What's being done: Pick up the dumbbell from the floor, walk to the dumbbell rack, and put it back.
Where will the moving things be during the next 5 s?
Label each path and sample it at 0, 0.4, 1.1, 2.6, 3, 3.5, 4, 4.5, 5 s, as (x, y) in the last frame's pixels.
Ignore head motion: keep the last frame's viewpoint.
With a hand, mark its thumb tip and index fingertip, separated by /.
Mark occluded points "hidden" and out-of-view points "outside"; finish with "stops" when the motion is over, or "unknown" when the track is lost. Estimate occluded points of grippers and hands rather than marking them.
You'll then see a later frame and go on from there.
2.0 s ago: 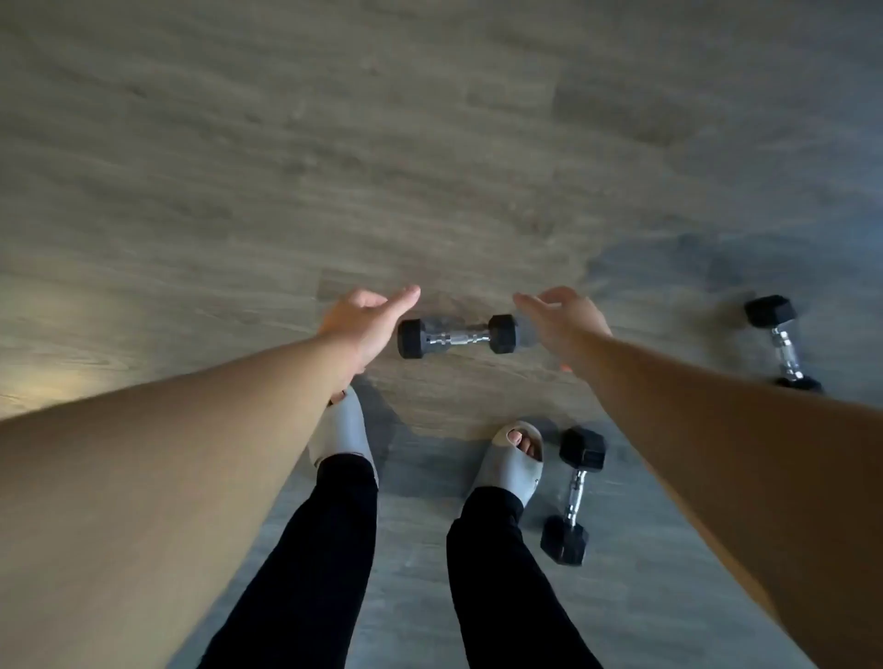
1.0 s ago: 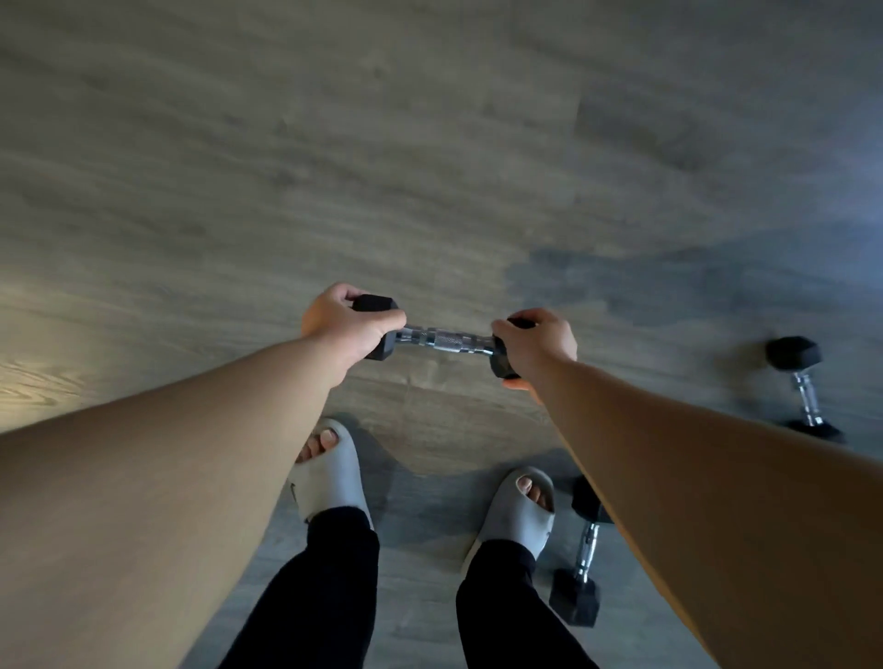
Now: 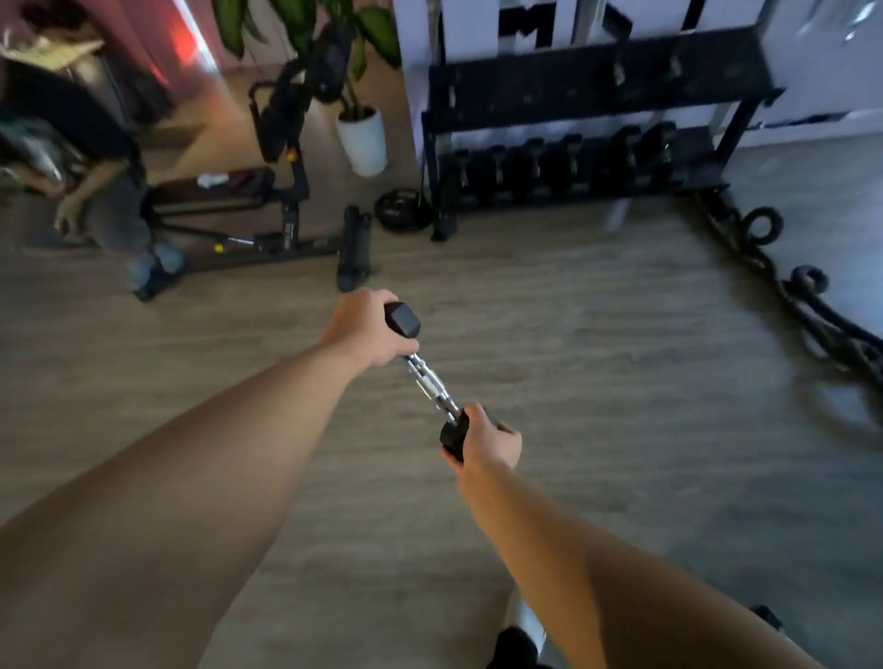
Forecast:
small black hex dumbbell: (430, 383) (441, 226) (430, 106) (477, 67) (481, 72) (487, 98) stops
left hand: (420, 349)/(401, 312) (433, 190)/(412, 150) (431, 75)/(432, 50) (480, 42)/(484, 31) (482, 49)/(484, 39) (486, 76)/(490, 69) (478, 75)/(484, 73) (454, 81)/(456, 81) (449, 95)/(458, 84)
right hand: (462, 406)/(476, 416) (464, 257)/(481, 270) (433, 131)/(439, 143) (477, 78)/(483, 93) (486, 77)/(493, 91) (492, 102)/(501, 115) (483, 113)/(491, 122) (456, 103)/(464, 120) (448, 111)/(463, 125)

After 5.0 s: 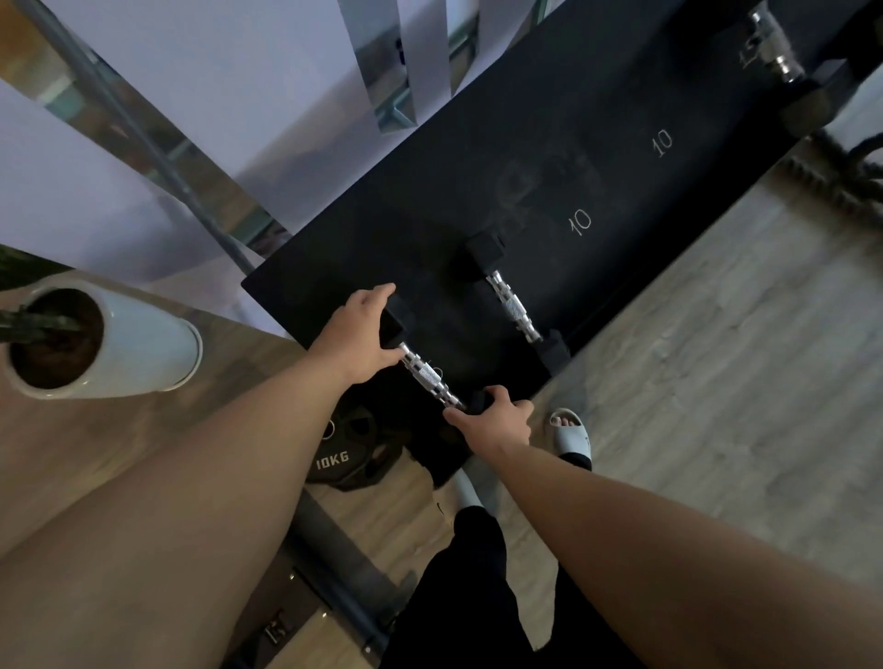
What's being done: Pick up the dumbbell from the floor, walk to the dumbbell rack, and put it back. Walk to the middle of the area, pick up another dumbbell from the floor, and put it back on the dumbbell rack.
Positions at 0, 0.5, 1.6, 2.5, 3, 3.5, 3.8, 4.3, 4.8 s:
black hex dumbbell: (429, 377) (431, 376) (684, 134) (696, 131) (732, 129) (732, 129) (732, 129) hidden hidden
left hand: (405, 352)/(389, 284) (401, 350)/(383, 277) (677, 91)/(657, 22) (667, 103)/(668, 57) (712, 58)/(701, 33) outside outside unknown
right hand: (447, 408)/(488, 390) (463, 402)/(502, 376) (711, 166)/(735, 168) (716, 184)/(739, 180) (854, 134)/(864, 129) outside outside unknown

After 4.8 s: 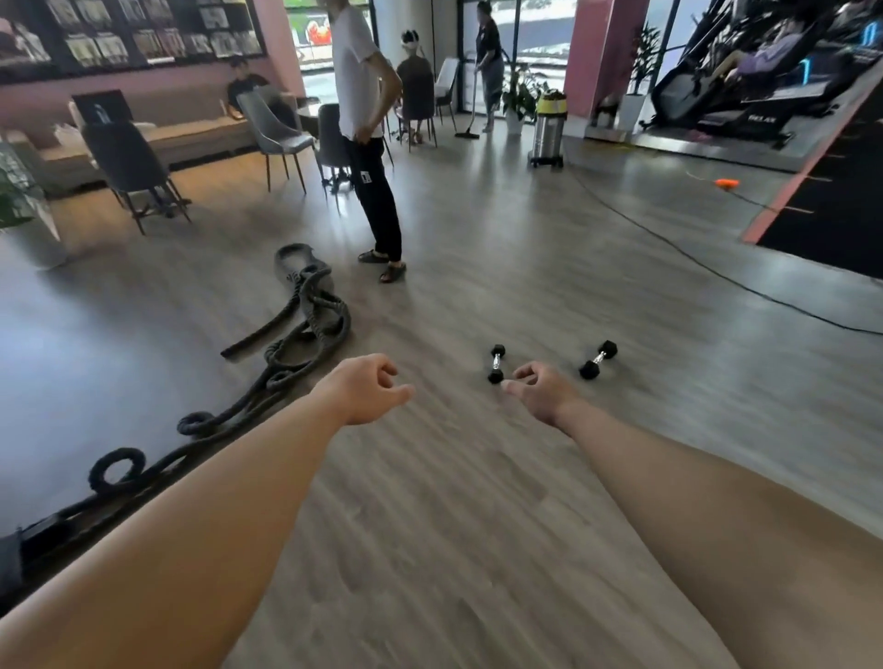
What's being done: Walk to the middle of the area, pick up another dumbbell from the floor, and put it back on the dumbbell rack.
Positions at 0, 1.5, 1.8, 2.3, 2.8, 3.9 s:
small black hex dumbbell: (497, 364) (497, 364) (497, 364) (497, 364) (498, 362) (420, 320)
left hand: (418, 388)/(399, 375) (487, 262)/(475, 268) (479, 269)/(468, 278) (477, 313)/(472, 323) (492, 356)/(485, 372) (412, 308)/(398, 318)
right hand: (503, 383)/(514, 383) (527, 251)/(530, 253) (506, 257)/(509, 259) (487, 304)/(488, 307) (488, 343)/(489, 342) (421, 298)/(422, 299)

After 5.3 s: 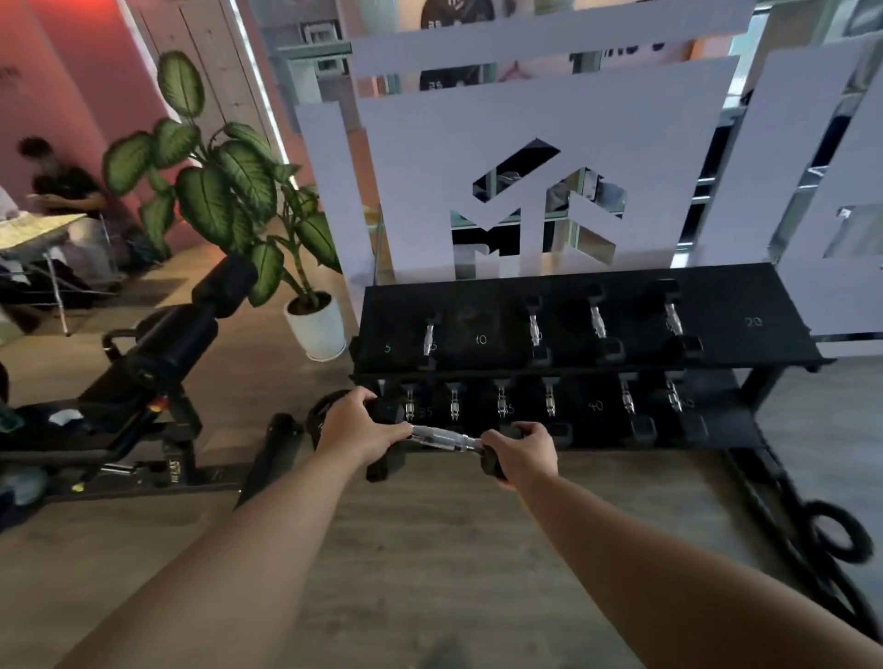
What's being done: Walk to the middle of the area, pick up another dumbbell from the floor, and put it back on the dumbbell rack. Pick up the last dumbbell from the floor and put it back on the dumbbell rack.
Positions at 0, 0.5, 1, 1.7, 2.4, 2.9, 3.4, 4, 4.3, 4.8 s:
small black hex dumbbell: (441, 439) (395, 341) (387, 310) (368, 307) (381, 326) (378, 327) (379, 319) hidden hidden hidden
left hand: (411, 420)/(380, 400) (377, 329)/(360, 317) (370, 305)/(352, 304) (356, 305)/(350, 300) (383, 318)/(394, 307) (379, 320)/(392, 312) (391, 310)/(395, 308) (514, 247)/(516, 247) (537, 268)/(548, 269) (514, 605)/(539, 611)
right hand: (479, 429)/(502, 421) (426, 344)/(449, 346) (408, 309)/(424, 308) (386, 317)/(403, 323) (385, 352)/(397, 368) (379, 355)/(391, 366) (430, 347)/(432, 351) (586, 274)/(586, 288) (601, 334)/(596, 353) outside

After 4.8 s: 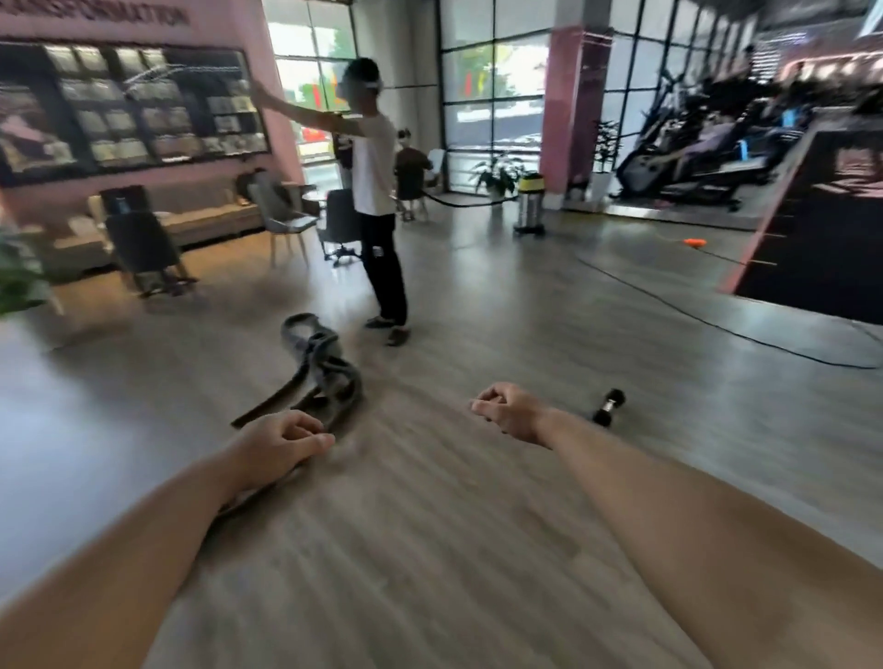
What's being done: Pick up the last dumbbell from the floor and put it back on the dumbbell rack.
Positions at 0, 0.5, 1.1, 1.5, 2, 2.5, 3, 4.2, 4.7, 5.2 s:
black hex dumbbell: (608, 407) (608, 407) (608, 407) (608, 407) (608, 407) (608, 407) (608, 407) (576, 354) (537, 316) (497, 387)
left hand: (346, 438)/(340, 433) (569, 341)/(555, 340) (629, 278)/(618, 280) (643, 271)/(627, 276) (646, 266)/(632, 273) (630, 287)/(622, 294) (607, 359)/(599, 369) (569, 353)/(554, 358) (537, 315)/(512, 327) (506, 385)/(492, 413)
right hand: (478, 400)/(490, 407) (651, 323)/(659, 331) (674, 279)/(683, 288) (689, 276)/(694, 280) (674, 266)/(675, 272) (648, 287)/(649, 293) (616, 357)/(616, 359) (576, 350)/(574, 350) (531, 313)/(524, 313) (480, 380)/(461, 384)

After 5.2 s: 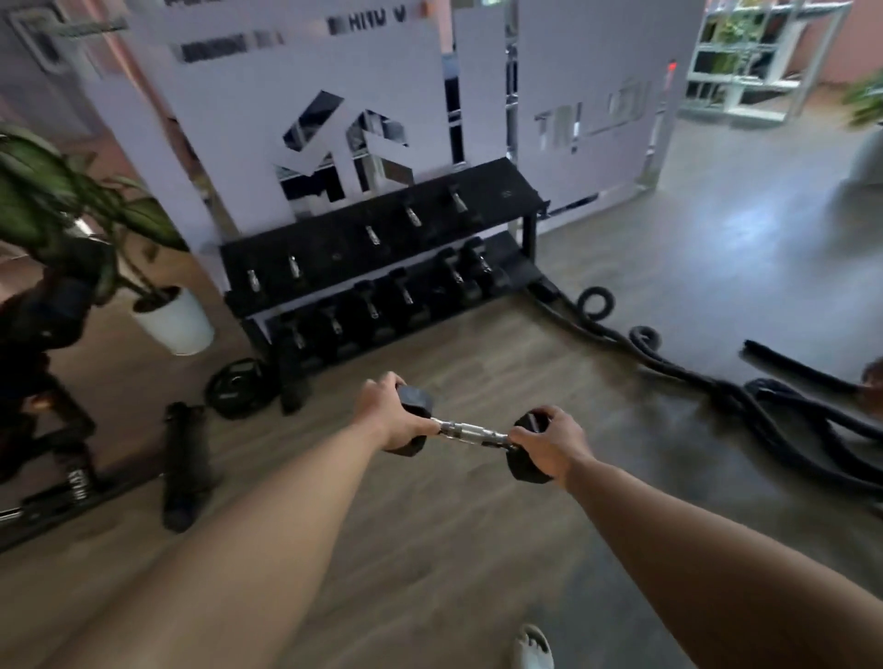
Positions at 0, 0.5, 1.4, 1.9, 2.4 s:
black hex dumbbell: (472, 433) (353, 302) (324, 222) (329, 234) (337, 245)
left hand: (441, 419)/(403, 385) (330, 293)/(310, 278) (308, 210)/(304, 198) (320, 222)/(324, 213) (331, 233)/(338, 225)
right hand: (502, 423)/(517, 411) (379, 302)/(389, 300) (339, 223)/(353, 227) (338, 240)/(349, 246) (344, 255)/(356, 258)

